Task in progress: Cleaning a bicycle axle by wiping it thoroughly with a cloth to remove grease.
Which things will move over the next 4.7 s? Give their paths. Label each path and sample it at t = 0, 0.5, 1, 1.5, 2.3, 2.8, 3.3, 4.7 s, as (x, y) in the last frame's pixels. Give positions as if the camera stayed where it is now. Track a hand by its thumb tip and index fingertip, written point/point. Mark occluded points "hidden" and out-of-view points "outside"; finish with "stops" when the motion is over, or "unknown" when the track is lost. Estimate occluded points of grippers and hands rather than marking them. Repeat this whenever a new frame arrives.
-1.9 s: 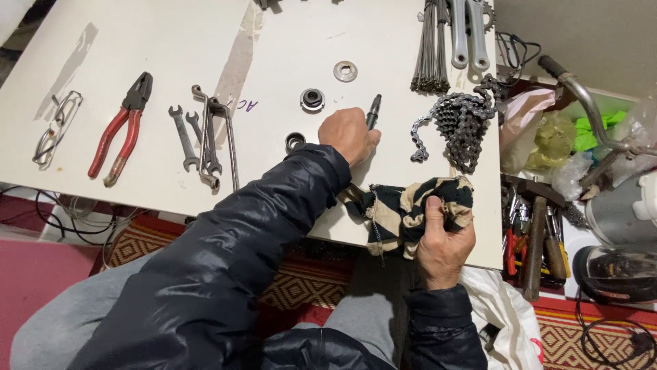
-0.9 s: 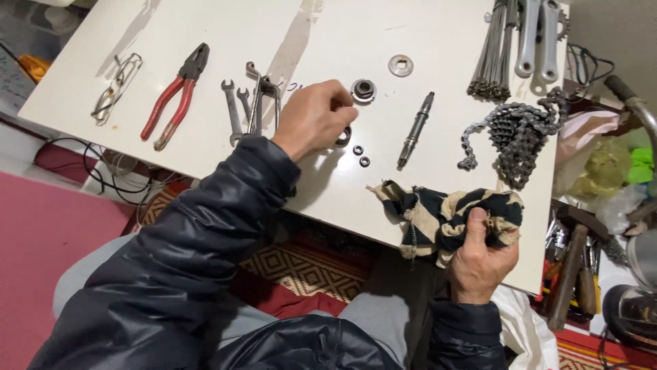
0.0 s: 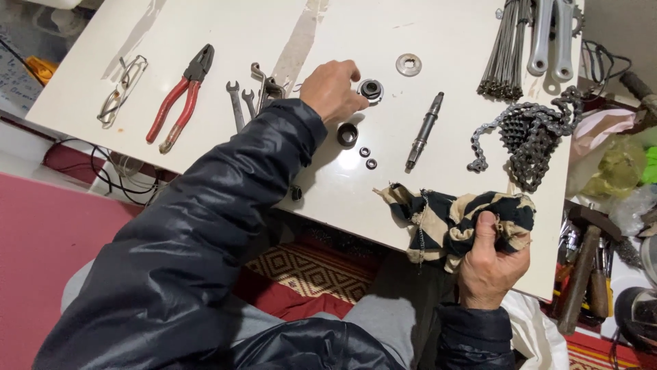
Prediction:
black and beige striped cloth: (460, 223) (460, 225) (458, 225) (460, 223) (426, 212) (423, 224) (435, 227) (437, 229)
left hand: (360, 104)/(354, 79) (353, 154)/(352, 116) (355, 149)/(346, 126) (363, 160)/(343, 146) (395, 194)/(404, 197) (407, 222)/(407, 216) (410, 233)/(409, 212) (425, 258)/(416, 226)
right hand: (488, 218)/(491, 217) (489, 220)/(491, 218) (486, 219)/(487, 220) (487, 217)/(491, 213) (395, 228)/(417, 196) (406, 234)/(420, 214) (455, 203)/(447, 208) (453, 221)/(443, 209)

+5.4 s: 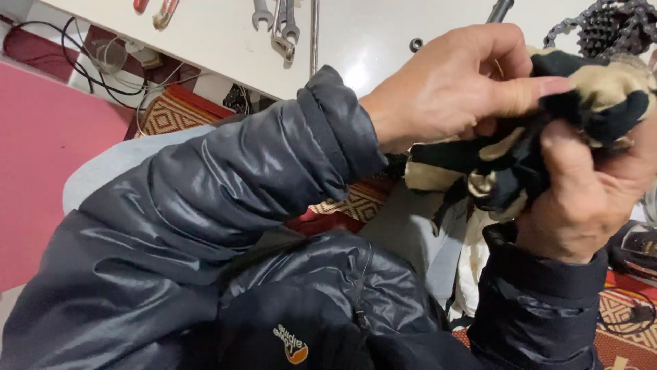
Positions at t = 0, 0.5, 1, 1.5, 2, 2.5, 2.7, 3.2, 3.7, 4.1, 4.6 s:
black and beige striped cloth: (544, 128) (537, 117) (521, 128) (490, 125) (512, 126) (489, 131) (483, 135) (490, 136) (477, 131) (532, 134) (511, 108)
round metal bearing cup: hidden hidden hidden hidden (482, 114) (476, 118) (474, 120) (469, 125) (459, 128) (419, 59) (390, 28)
left hand: (554, 94)/(512, 101) (548, 79)/(491, 103) (505, 136)/(493, 120) (460, 130)/(479, 94) (459, 137)/(485, 95) (455, 145)/(477, 91) (467, 148)/(475, 109) (465, 144)/(470, 107) (457, 148)/(458, 117) (421, 80)/(412, 56) (394, 47)/(390, 12)
right hand: (561, 134)/(590, 82) (538, 117)/(561, 77) (540, 118)/(543, 79) (492, 126)/(499, 99) (540, 105)/(537, 79) (490, 126)/(498, 102) (488, 120)/(498, 118) (518, 108)/(518, 103) (478, 121)/(483, 103) (597, 115)/(619, 93) (500, 120)/(502, 122)

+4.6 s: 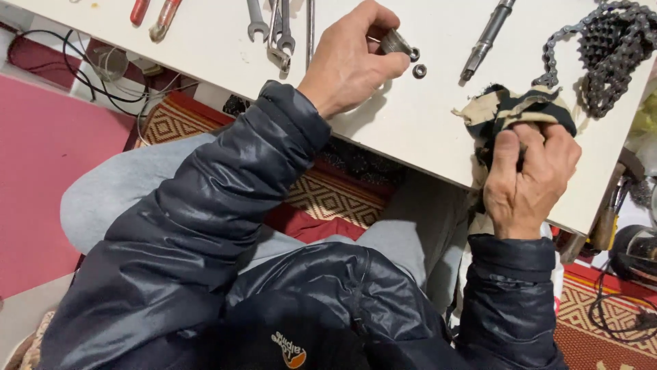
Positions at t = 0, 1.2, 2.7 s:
round metal bearing cup: (395, 44) (406, 17) (409, 13)
left hand: (398, 61)/(395, 26) (399, 32)/outside (460, 78)/(450, 52)
right hand: (504, 133)/(506, 135) (496, 135)/(501, 131) (491, 131)/(502, 132)

